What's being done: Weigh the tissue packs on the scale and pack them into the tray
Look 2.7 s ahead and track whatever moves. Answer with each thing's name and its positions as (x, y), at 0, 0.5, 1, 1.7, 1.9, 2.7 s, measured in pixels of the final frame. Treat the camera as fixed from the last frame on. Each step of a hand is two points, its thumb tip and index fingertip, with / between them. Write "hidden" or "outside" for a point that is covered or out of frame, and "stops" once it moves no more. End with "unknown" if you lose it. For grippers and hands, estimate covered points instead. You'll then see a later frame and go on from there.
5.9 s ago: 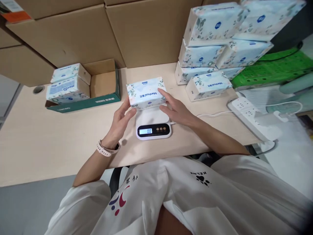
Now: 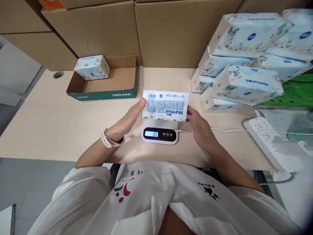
left hand: (149, 99)/(160, 101) (128, 98)/(140, 99) (126, 99)/(136, 101) (128, 99)/(138, 103) (128, 99)/(139, 104) (148, 114)/(155, 98)
right hand: (189, 116)/(180, 103) (205, 110)/(195, 100) (209, 111)/(195, 101) (208, 111)/(193, 103) (207, 112)/(193, 103) unknown

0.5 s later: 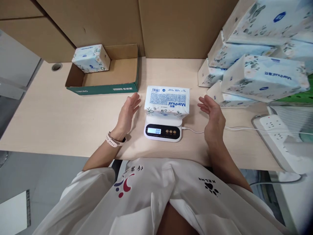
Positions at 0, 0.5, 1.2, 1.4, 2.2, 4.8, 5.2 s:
floral Manhua tissue pack with barcode: (167, 102) (167, 102) (167, 102) (167, 102) (171, 100) (285, 50) (285, 50)
floral Manhua tissue pack: (91, 59) (91, 59) (91, 59) (91, 59) (91, 59) (96, 54) (144, 70)
left hand: (129, 93)/(142, 93) (127, 94)/(138, 96) (129, 94)/(140, 99) (129, 94)/(141, 99) (151, 111)/(159, 92) (68, 24)/(89, 45) (107, 77)/(133, 73)

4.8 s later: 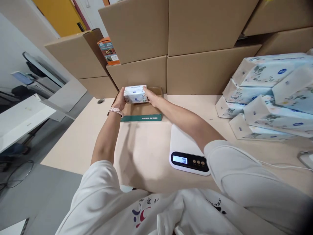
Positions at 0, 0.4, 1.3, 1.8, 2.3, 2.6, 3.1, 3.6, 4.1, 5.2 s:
floral Manhua tissue pack: (135, 94) (180, 108) (193, 131) (193, 131) (193, 131) (193, 131) (193, 131) (193, 131) (193, 131) outside
left hand: (124, 79)/(132, 89) (157, 113)/(169, 108) (152, 127)/(165, 122) (152, 126)/(165, 122) (153, 127)/(166, 122) (152, 127)/(166, 122) (152, 128)/(167, 122) (153, 127)/(168, 123) (155, 128)/(167, 122) outside
right hand: (142, 77)/(137, 87) (211, 125)/(199, 105) (268, 143)/(240, 128) (279, 148)/(240, 129) (278, 147)/(238, 130) (281, 148)/(239, 131) (279, 147)/(238, 130) (268, 146)/(227, 134) (249, 147)/(218, 132) unknown

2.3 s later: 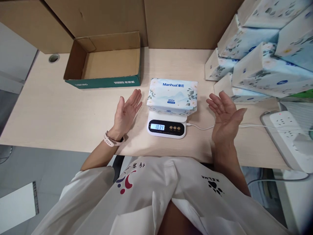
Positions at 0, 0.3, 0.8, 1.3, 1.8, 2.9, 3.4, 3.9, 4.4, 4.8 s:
floral Manhua tissue pack: (172, 95) (172, 95) (172, 95) (172, 95) (172, 95) hidden outside outside outside outside
floral Manhua tissue pack: (271, 11) (271, 11) (271, 11) (271, 11) (271, 11) (271, 11) (271, 11) outside outside outside
right hand: (250, 108)/(218, 93) (252, 109)/(218, 94) (250, 108)/(218, 93) (241, 108)/(207, 98) (223, 110)/(198, 97) unknown

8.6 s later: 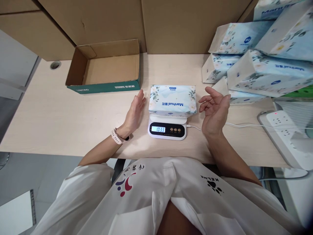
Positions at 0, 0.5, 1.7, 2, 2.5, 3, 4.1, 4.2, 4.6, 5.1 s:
floral Manhua tissue pack with barcode: (291, 35) (291, 35) (291, 35) (291, 35) (291, 35) outside (173, 99) stops
floral Manhua tissue pack: (173, 100) (171, 100) (97, 62) (96, 59) (94, 56) stops
left hand: (136, 92)/(143, 87) (150, 100)/(156, 88) (100, 73)/(90, 45) (93, 70)/(99, 51) (118, 41)/(96, 16) outside/(308, 44) (150, 115)/(156, 91) (146, 113)/(151, 91) (130, 102)/(142, 90) (132, 102)/(145, 92)
right hand: (234, 93)/(203, 89) (196, 102)/(186, 96) (133, 83)/(134, 88) (134, 83)/(135, 89) (136, 84)/(130, 74) outside (194, 113)/(195, 97) (200, 111)/(198, 98) (225, 107)/(212, 97) (233, 106)/(215, 97)

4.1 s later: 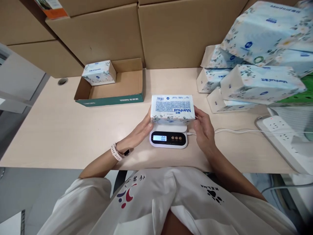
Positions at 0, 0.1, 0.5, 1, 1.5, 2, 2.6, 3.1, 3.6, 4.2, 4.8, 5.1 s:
floral Manhua tissue pack with barcode: (173, 109) (173, 108) (173, 108) (173, 108) (173, 108) (173, 108) (173, 108) (173, 108) (173, 108) (121, 66) (127, 73) (126, 69)
left hand: (152, 125)/(156, 102) (148, 123)/(152, 102) (133, 113)/(143, 101) (134, 113)/(146, 103) (133, 115)/(145, 104) (134, 115)/(147, 106) (135, 115)/(148, 107) (136, 115)/(148, 107) (145, 125)/(150, 108) (122, 80)/(102, 56) (129, 81)/(133, 67) (137, 70)/(131, 58)
right hand: (193, 122)/(193, 107) (199, 120)/(196, 107) (222, 115)/(209, 106) (230, 114)/(212, 106) (236, 114)/(210, 107) (238, 115)/(203, 112) (236, 115)/(203, 113) (238, 116)/(203, 111) (206, 116)/(193, 108) (138, 83)/(138, 64) (137, 94)/(137, 96) (144, 91)/(141, 80)

